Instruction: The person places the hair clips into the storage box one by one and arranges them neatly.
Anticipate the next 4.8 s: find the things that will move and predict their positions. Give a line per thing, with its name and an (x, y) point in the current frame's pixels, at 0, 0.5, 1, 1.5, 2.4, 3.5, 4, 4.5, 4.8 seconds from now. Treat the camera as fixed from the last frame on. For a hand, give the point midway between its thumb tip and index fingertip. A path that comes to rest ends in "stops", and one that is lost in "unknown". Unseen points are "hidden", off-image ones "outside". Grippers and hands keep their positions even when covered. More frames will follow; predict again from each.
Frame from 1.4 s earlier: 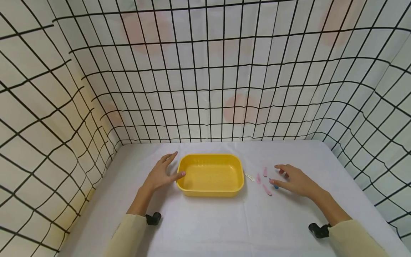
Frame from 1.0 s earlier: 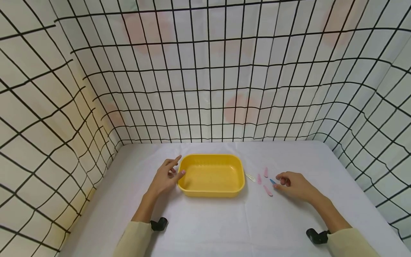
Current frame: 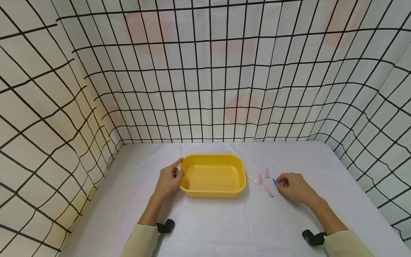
blue hair clip: (275, 183) (273, 177) (261, 170) (244, 165) (210, 171) (194, 178) stops
right hand: (279, 185) (278, 179) (264, 171) (248, 166) (214, 170) (197, 178) (198, 178) (217, 168) (234, 163)

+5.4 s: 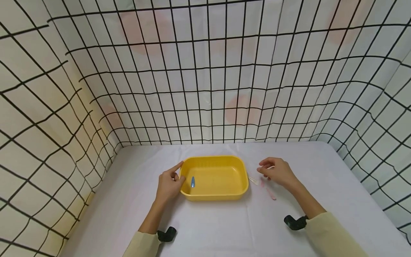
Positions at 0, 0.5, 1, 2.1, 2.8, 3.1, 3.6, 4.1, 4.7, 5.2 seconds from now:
pink hair clip: (268, 175) (268, 175) hidden (271, 173) (268, 170) (264, 167) (251, 164) (232, 164) (214, 170) (205, 177)
right hand: (261, 167) (271, 172) (269, 175) (274, 174) (271, 170) (267, 167) (254, 163) (235, 164) (218, 169) (208, 176)

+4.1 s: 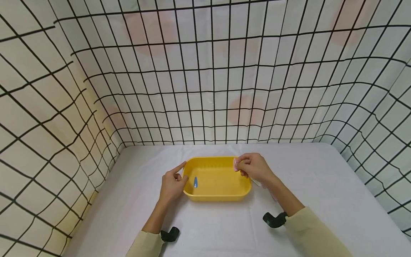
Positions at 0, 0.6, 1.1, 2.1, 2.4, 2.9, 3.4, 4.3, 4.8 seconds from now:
pink hair clip: (235, 165) (217, 170) (208, 177) (201, 182) stops
right hand: (238, 165) (221, 170) (211, 176) (204, 182) (204, 183) (205, 178) (216, 175) (256, 168) (267, 175)

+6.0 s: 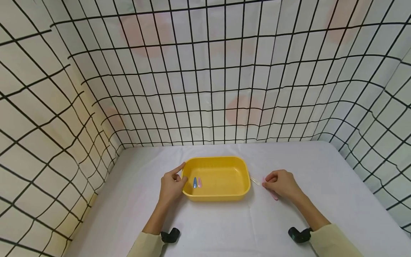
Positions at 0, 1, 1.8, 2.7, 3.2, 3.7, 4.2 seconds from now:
pink hair clip: (264, 181) (265, 178) (258, 170) (232, 169) (221, 170) (214, 175) (209, 180)
right hand: (267, 183) (269, 178) (261, 169) (236, 170) (225, 170) (217, 176) (212, 180)

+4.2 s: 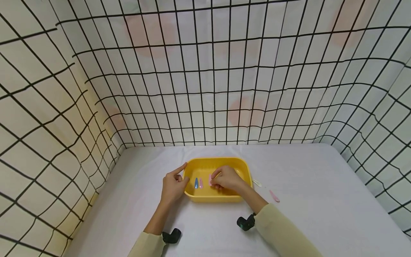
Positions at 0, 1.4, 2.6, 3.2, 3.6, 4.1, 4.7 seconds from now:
right hand: (213, 180) (211, 181) (243, 167) (260, 173) (260, 177) (258, 180) (260, 182)

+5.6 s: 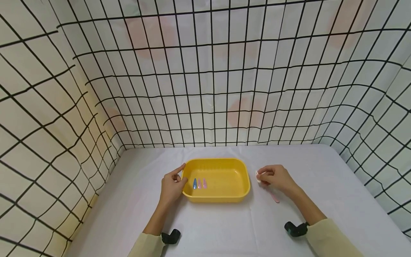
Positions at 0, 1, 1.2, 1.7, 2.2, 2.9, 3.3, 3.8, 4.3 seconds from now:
white hair clip: (258, 176) (233, 169) (227, 170) (216, 175) (212, 180) (210, 183) stops
right hand: (259, 175) (236, 168) (230, 169) (219, 173) (215, 179) (213, 182) (214, 182) (214, 181) (225, 175)

